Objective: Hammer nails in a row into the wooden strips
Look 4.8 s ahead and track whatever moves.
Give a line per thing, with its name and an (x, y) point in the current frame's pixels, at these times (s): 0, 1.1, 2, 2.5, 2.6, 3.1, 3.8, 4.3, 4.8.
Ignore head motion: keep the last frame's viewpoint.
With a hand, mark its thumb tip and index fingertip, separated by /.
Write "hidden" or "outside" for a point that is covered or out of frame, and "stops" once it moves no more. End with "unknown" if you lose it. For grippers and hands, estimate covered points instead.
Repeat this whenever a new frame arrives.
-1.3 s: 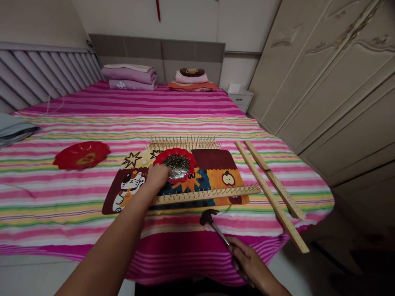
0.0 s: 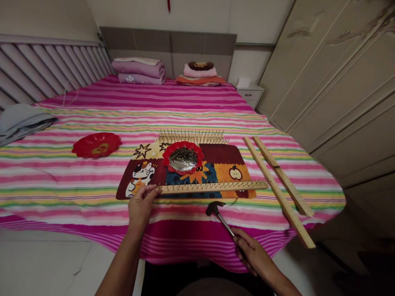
claw hammer: (227, 227) (181, 203) (227, 228) stops
left hand: (158, 187)/(155, 186) (160, 193)/(162, 191) (173, 166)/(175, 167) (176, 168)/(178, 169) (176, 167)/(178, 169) (177, 166)/(178, 169) (145, 185)/(143, 184) (151, 187)/(149, 186) (151, 186)/(149, 186)
right hand: (234, 234)/(228, 230) (192, 214)/(181, 203) (235, 235)/(227, 232) stops

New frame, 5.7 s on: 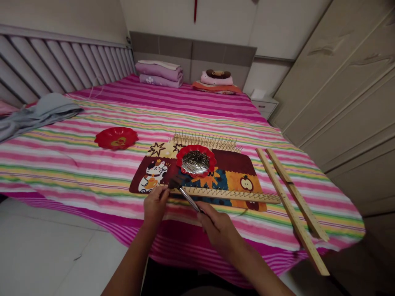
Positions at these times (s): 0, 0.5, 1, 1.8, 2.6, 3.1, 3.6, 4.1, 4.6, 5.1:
claw hammer: (190, 201) (211, 223) (234, 234) (233, 234) (234, 236) (234, 236) (234, 236) (233, 237) (188, 202) (178, 195)
left hand: (168, 189)/(169, 190) (168, 191)/(168, 188) (187, 167)/(188, 167) (187, 164)/(188, 166) (165, 180)/(161, 177) (158, 186)/(154, 185) (162, 186)/(159, 186) (162, 188)/(161, 188) (162, 189)/(164, 190) (161, 190)/(163, 191)
right hand: (199, 213)/(191, 205) (220, 235)/(210, 225) (243, 245)/(233, 240) (241, 244)/(232, 238) (242, 245)/(234, 241) (242, 246)/(235, 239) (242, 246)/(235, 240) (240, 247)/(233, 241) (197, 213)/(188, 206) (186, 206)/(177, 195)

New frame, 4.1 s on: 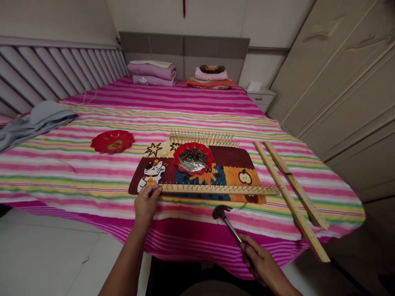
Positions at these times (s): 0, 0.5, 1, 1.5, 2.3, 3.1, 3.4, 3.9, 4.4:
claw hammer: (234, 231) (185, 200) (174, 193) (200, 209) (234, 227) (233, 230) (234, 230) (233, 230) (219, 229)
left hand: (161, 188)/(160, 188) (161, 189)/(163, 190) (159, 190)/(161, 191) (160, 190)/(160, 189) (183, 165)/(185, 168) (151, 186)/(149, 183) (157, 185)/(154, 183) (156, 185)/(155, 184) (156, 187)/(155, 188)
right hand: (240, 241)/(234, 235) (195, 210)/(186, 204) (183, 204)/(173, 194) (210, 221)/(200, 210) (242, 235)/(233, 231) (242, 237)/(235, 231) (241, 237)/(234, 231) (241, 238)/(234, 232) (226, 239)/(219, 232)

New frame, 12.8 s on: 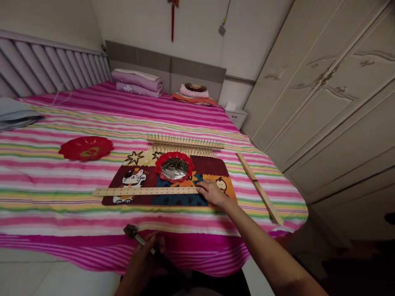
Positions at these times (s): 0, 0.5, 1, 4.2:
claw hammer: (144, 243) (143, 245) (164, 237) hidden
left hand: (157, 235)/(161, 231) (155, 236)/(160, 233) (176, 230)/(177, 227) (188, 172)/(187, 176)
right hand: (197, 189)/(195, 184) (194, 195)/(189, 191) (186, 268)/(176, 239) unknown

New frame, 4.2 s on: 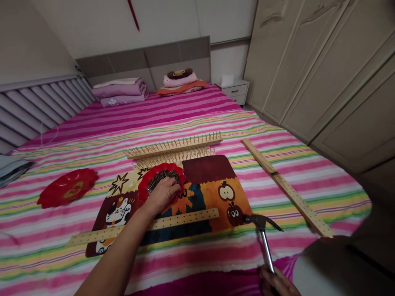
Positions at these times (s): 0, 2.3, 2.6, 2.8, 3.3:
small metal nail: hidden (175, 177) (179, 184) (196, 202) (213, 209)
left hand: (178, 190)/(180, 193) (176, 174)/(175, 175) (175, 178)/(172, 178) (194, 197)/(190, 197) (213, 206)/(211, 207)

